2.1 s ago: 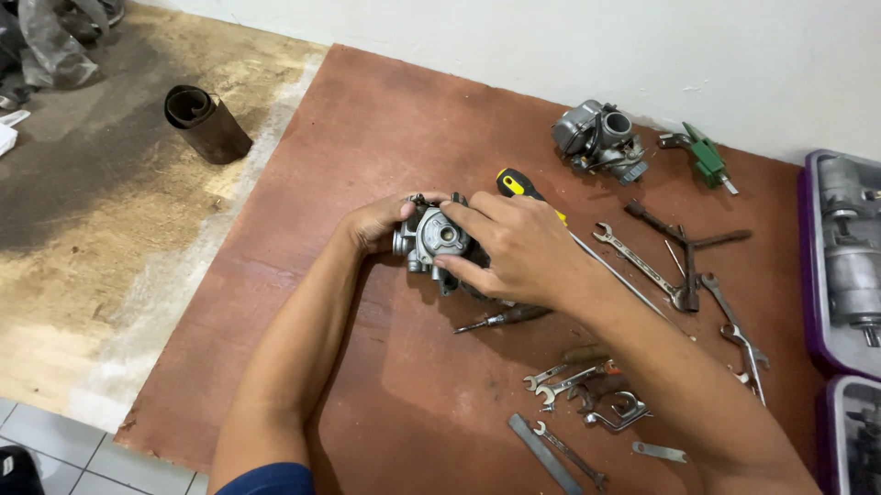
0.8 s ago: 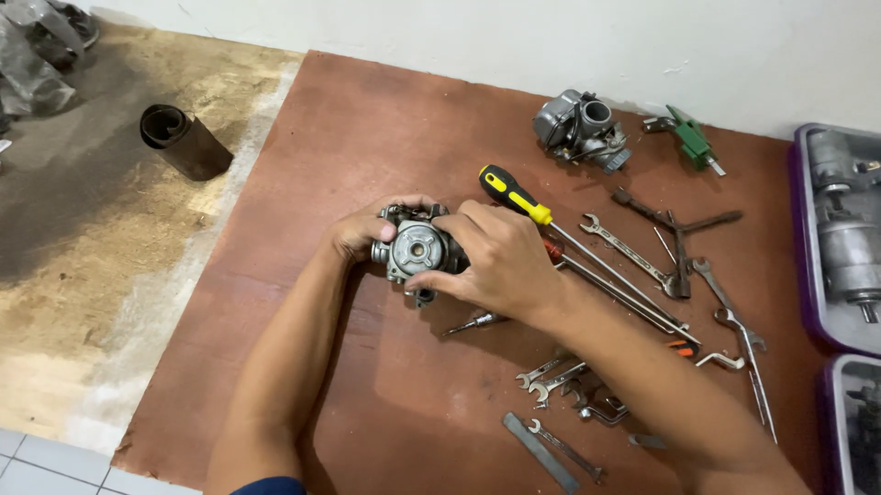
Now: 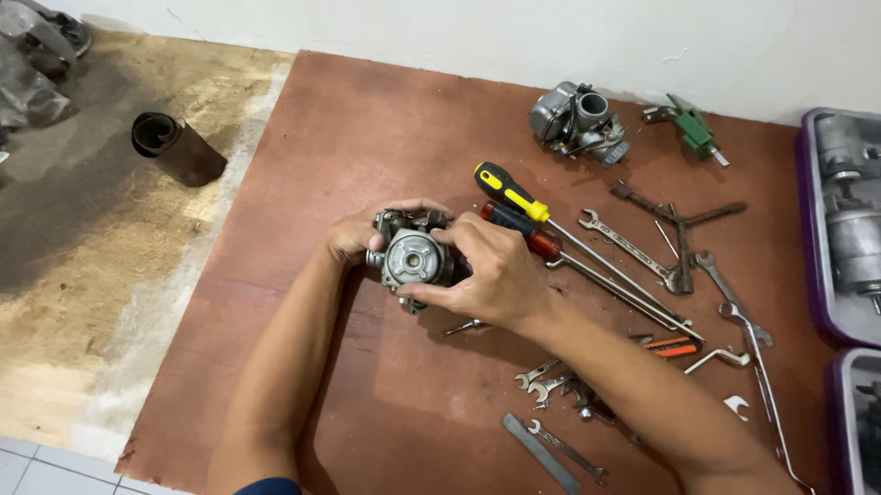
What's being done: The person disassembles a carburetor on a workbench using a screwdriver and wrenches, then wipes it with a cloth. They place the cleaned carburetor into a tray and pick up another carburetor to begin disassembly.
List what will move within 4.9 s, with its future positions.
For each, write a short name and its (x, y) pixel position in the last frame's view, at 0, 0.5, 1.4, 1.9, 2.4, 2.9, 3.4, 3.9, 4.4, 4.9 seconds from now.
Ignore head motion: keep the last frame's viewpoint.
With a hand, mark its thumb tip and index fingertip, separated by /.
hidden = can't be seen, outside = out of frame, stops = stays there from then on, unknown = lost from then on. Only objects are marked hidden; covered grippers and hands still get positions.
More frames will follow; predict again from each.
grey carburetor with round top cap: (412, 258) (421, 251) (405, 230) (400, 230) (400, 238) (396, 242) (393, 246) stops
left hand: (369, 252)/(449, 214) (401, 257)/(446, 186) (389, 215)/(421, 189) (381, 219)/(416, 193) (379, 226)/(414, 197) (378, 230)/(418, 201) (375, 235)/(415, 205) stops
right hand: (403, 284)/(439, 238) (411, 274)/(450, 232) (538, 408)/(534, 401) (515, 356)/(503, 348) (442, 222)/(423, 216) (427, 219)/(414, 218) (433, 222)/(419, 224) (429, 223)/(414, 221) (424, 225)/(418, 226) (428, 225)/(421, 227)

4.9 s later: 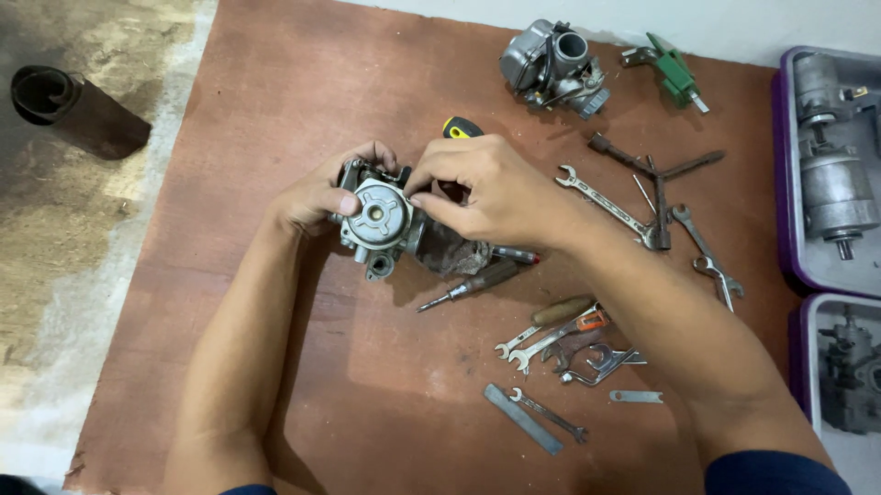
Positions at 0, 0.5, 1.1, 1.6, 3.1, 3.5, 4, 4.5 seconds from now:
brown-handled screwdriver: (472, 286) (472, 286) (482, 313) (497, 178) (405, 180) hidden hidden hidden
right hand: (420, 194)/(413, 196) (418, 196)/(421, 193) (514, 303)/(490, 277) (488, 200)/(484, 128) (385, 189)/(356, 155) (387, 203)/(362, 158) (384, 202)/(358, 167) (379, 201)/(356, 165)

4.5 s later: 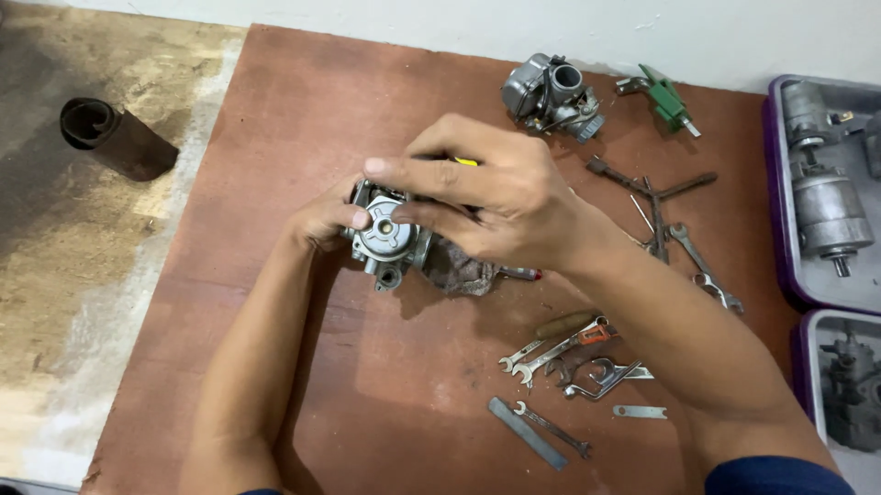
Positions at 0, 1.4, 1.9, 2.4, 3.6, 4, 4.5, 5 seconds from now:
grey carburetor with round top cap: (387, 234) (391, 233) (393, 227) (397, 239) (466, 277) (468, 277) (469, 273) (472, 270)
brown-handled screwdriver: hidden (427, 187) (436, 174) (490, 197) (570, 302) (562, 295) (557, 290) (566, 288)
left hand: (366, 223)/(410, 178) (371, 220)/(399, 188) (377, 216)/(400, 189) (378, 242)/(414, 187) (468, 305)/(471, 246) (479, 303)/(479, 251) (481, 302)/(476, 251) (486, 297)/(480, 248)
right hand: (395, 207)/(376, 171) (396, 210)/(386, 162) (422, 192)/(408, 149) (485, 208)/(500, 159) (577, 317)/(580, 301) (577, 322)/(564, 300) (576, 320)/(568, 308) (568, 303)/(568, 287)

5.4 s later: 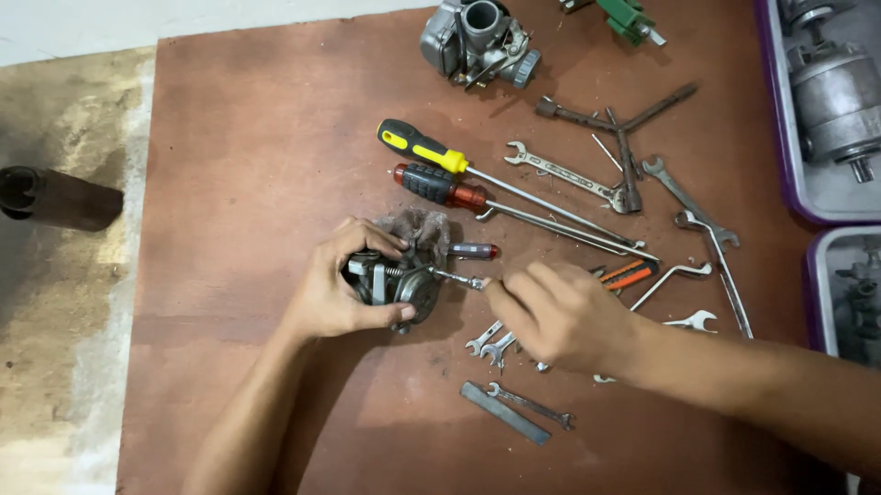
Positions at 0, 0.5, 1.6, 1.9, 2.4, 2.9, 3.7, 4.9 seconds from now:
brown-handled screwdriver: (480, 285) (475, 292) (471, 291) (463, 292) (474, 308) (479, 320) (485, 318) (458, 319)
left hand: (413, 311)/(397, 261) (411, 312)/(394, 263) (411, 310)/(394, 263) (411, 312)/(395, 264) (411, 317)/(397, 268) (409, 318)/(395, 269) (409, 318)/(398, 249) (373, 249)/(392, 262)
right hand: (503, 296)/(490, 284) (496, 308)/(482, 296) (499, 310)/(481, 292) (479, 306)/(478, 303) (487, 312)/(488, 310) (487, 314)/(482, 309) (493, 316)/(488, 297) (475, 320)/(483, 309)

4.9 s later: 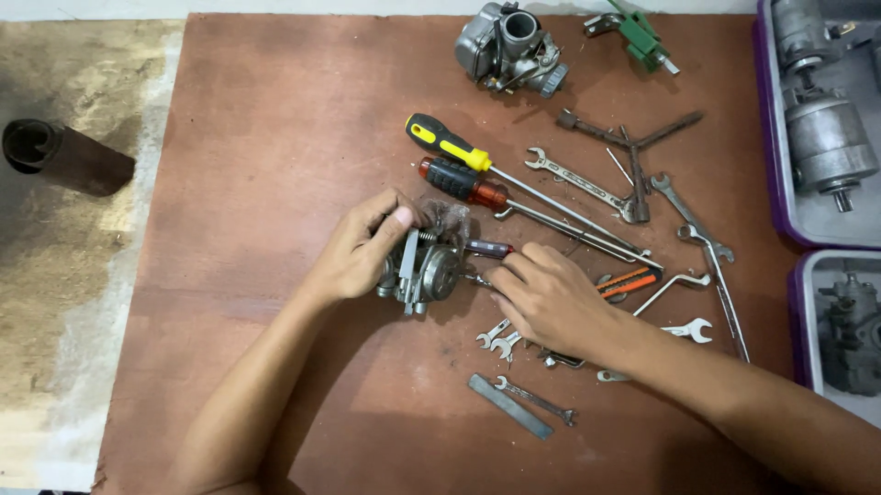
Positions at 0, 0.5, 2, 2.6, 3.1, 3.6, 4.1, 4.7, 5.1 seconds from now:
grey carburetor with round top cap: (418, 267) (415, 267) (345, 208) (341, 196) (345, 200) (350, 199) (351, 201) (352, 201) (357, 208)
left hand: (406, 212)/(420, 229) (385, 204)/(420, 223) (239, 169)/(325, 150) (288, 174)/(350, 159) (263, 177)/(339, 143) (238, 172)/(329, 147) (241, 166)/(322, 156) (240, 165)/(324, 155) (238, 166)/(330, 151)
right hand: (490, 293)/(498, 283) (458, 295)/(462, 245) (333, 236)/(333, 166) (313, 198)/(347, 151) (331, 177)/(345, 138) (344, 182)/(342, 137) (340, 177)/(333, 134) (349, 158)/(333, 131) (360, 169)/(339, 143)

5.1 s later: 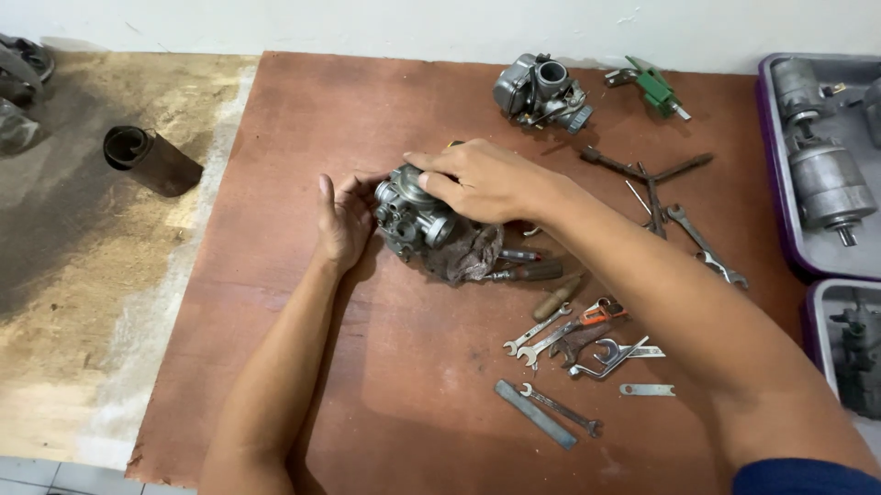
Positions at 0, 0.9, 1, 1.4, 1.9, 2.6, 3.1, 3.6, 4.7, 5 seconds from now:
grey carburetor with round top cap: (414, 214) (411, 215) (412, 215) (408, 218) (416, 214) (441, 243) (428, 281) (438, 277) (433, 265) (428, 270)
left hand: (313, 175)/(388, 171) (336, 187)/(395, 166) (339, 189)/(395, 169) (344, 188)/(397, 168) (336, 181)/(398, 165) (329, 179)/(395, 170) (317, 174)/(387, 165) (381, 193)/(417, 198) (380, 208)/(406, 240) (367, 205)/(391, 245)
right hand: (425, 178)/(404, 160) (416, 178)/(407, 172) (418, 175)/(406, 174) (408, 180)/(414, 197) (412, 207)/(424, 185) (458, 279)/(452, 215) (447, 326)/(455, 280) (463, 325)/(476, 278) (461, 308)/(474, 265) (467, 309)/(474, 262)

